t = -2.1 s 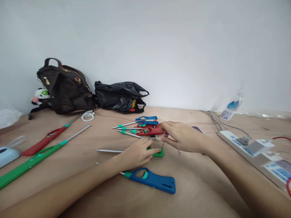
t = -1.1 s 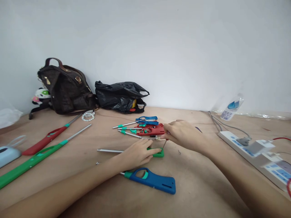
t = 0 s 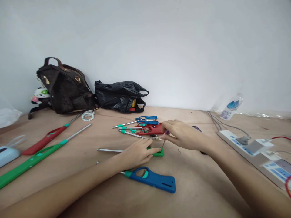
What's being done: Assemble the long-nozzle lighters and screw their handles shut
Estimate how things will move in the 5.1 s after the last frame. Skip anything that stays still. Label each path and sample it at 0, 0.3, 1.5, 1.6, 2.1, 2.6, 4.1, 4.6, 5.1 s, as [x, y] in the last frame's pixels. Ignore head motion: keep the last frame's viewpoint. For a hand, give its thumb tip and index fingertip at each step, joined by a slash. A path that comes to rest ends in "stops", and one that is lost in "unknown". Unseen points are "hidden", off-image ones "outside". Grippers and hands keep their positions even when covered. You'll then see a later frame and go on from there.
small red-handled screwdriver: [165, 138] [166, 139] [165, 140] [164, 142] [164, 141] [173, 119] [180, 131] stops
green long-nozzle lighter: [146, 151] [146, 151] [147, 151] [146, 151] [147, 151] [146, 151] [142, 152] [142, 155] [144, 157]
blue long-nozzle lighter: [141, 176] [141, 176] [141, 176] [141, 176] [141, 176] [141, 176] [141, 166] [142, 168] [144, 172]
right hand: [163, 136]/[167, 136] [162, 135]/[169, 136] [165, 139]/[166, 139] [163, 137]/[167, 138] [164, 138]/[165, 139] [170, 119]/[173, 123] [153, 178]/[140, 163] [154, 178]/[142, 161] [164, 132]/[160, 127]

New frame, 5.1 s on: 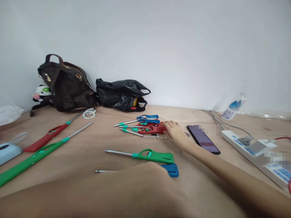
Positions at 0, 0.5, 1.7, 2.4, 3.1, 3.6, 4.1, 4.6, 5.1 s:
red lighter handle base shell: [155, 128] [154, 128] [157, 143] stops
metal lighter nozzle with teal collar and fuel tank: [138, 134] [139, 135] [141, 135] [141, 135] [141, 133] [141, 138] [142, 139] stops
left hand: outside [139, 130]/[138, 134] [136, 134]/[138, 134] [137, 133]/[138, 135] [137, 131]/[141, 135] [138, 134]/[141, 138] [141, 138]/[141, 140] [141, 139]/[142, 142] [141, 139]/[143, 142]
right hand: [165, 131]/[161, 126] [163, 128]/[160, 127] [168, 141]/[166, 144] [166, 136]/[163, 138] [170, 135]/[167, 135] [169, 142]/[165, 144] [168, 143]/[165, 145] [170, 142]/[166, 144] [163, 143]/[162, 146]

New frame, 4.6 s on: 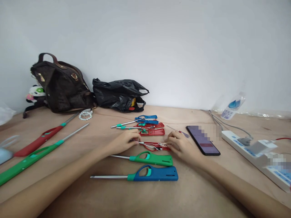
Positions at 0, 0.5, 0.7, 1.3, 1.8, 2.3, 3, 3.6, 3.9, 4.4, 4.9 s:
left hand: [139, 141]/[141, 144] [139, 141]/[141, 144] [140, 140]/[142, 143] [140, 139]/[142, 141] [140, 139]/[142, 142] [149, 139]/[151, 141] [147, 139]/[152, 143] [147, 140]/[150, 144] [148, 143]/[151, 142] [142, 141]/[143, 143] [143, 140]/[143, 144]
right hand: [169, 144]/[165, 145] [162, 145]/[161, 148] [163, 145]/[161, 146] [159, 145]/[157, 143] [159, 144]/[156, 141] [159, 144]/[154, 140] [158, 144]/[152, 140] [159, 145]/[155, 144] [159, 147]/[155, 144] [159, 146]/[157, 146] [159, 146]/[157, 147]

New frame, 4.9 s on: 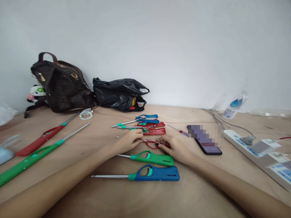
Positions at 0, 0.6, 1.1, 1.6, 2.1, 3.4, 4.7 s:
metal lighter nozzle with teal collar and fuel tank: [143, 140] [144, 144] [143, 144] [138, 143] stops
teal lighter trigger: [133, 129] [133, 129] [133, 129] [132, 129] [132, 129] [150, 144] [155, 147]
left hand: [143, 139]/[143, 144] [142, 142]/[140, 147] [141, 142]/[141, 147] [139, 129]/[142, 131] [131, 128]/[136, 131] [151, 146]/[150, 147] [152, 143]/[153, 145]
right hand: [159, 145]/[158, 146] [163, 152]/[160, 149] [165, 148]/[163, 150] stops

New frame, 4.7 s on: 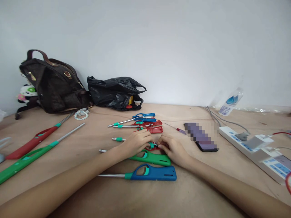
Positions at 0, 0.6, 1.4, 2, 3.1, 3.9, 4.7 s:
left hand: [149, 142]/[150, 144] [150, 142]/[150, 145] [148, 141]/[149, 144] [145, 141]/[151, 146] [140, 140]/[149, 142] [140, 145]/[137, 148] [139, 145]/[137, 148]
right hand: [161, 145]/[160, 148] [161, 145]/[160, 148] [161, 145]/[160, 147] [161, 146]/[161, 150] [159, 149]/[155, 148] [161, 136]/[157, 137] [162, 129]/[161, 129]

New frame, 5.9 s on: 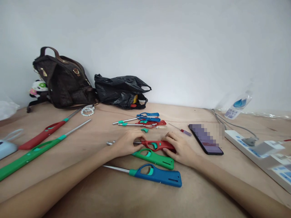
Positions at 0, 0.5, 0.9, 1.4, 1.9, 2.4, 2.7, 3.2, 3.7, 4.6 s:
red lighter handle base shell: [158, 147] [158, 147] [158, 147] [158, 144] [157, 142] [157, 141] [157, 143] [155, 145] [161, 136] [158, 143]
metal lighter nozzle with teal collar and fuel tank: [137, 143] [137, 142] [137, 142] [137, 141] [132, 136] [131, 135] [131, 136] [127, 139] [145, 132] [136, 139]
red lighter handle cover shell: [160, 144] [160, 144] [160, 144] [159, 142] [158, 140] [157, 139] [157, 142] [155, 143] [160, 134] [157, 141]
left hand: [143, 145]/[146, 143] [144, 143]/[143, 145] [143, 144]/[144, 146] [144, 143]/[151, 141] [149, 139]/[148, 140] [148, 137]/[147, 139] [149, 140]/[148, 142] [152, 144]/[150, 144] [144, 133]/[146, 127] [147, 140]/[145, 144]
right hand: [165, 149]/[162, 144] [164, 149]/[162, 145] [163, 148]/[162, 145] [168, 147]/[166, 143] [164, 145]/[161, 142] [166, 145]/[168, 147] [161, 149]/[163, 148] [156, 145]/[158, 147] [166, 139]/[164, 138] [166, 142]/[164, 146]

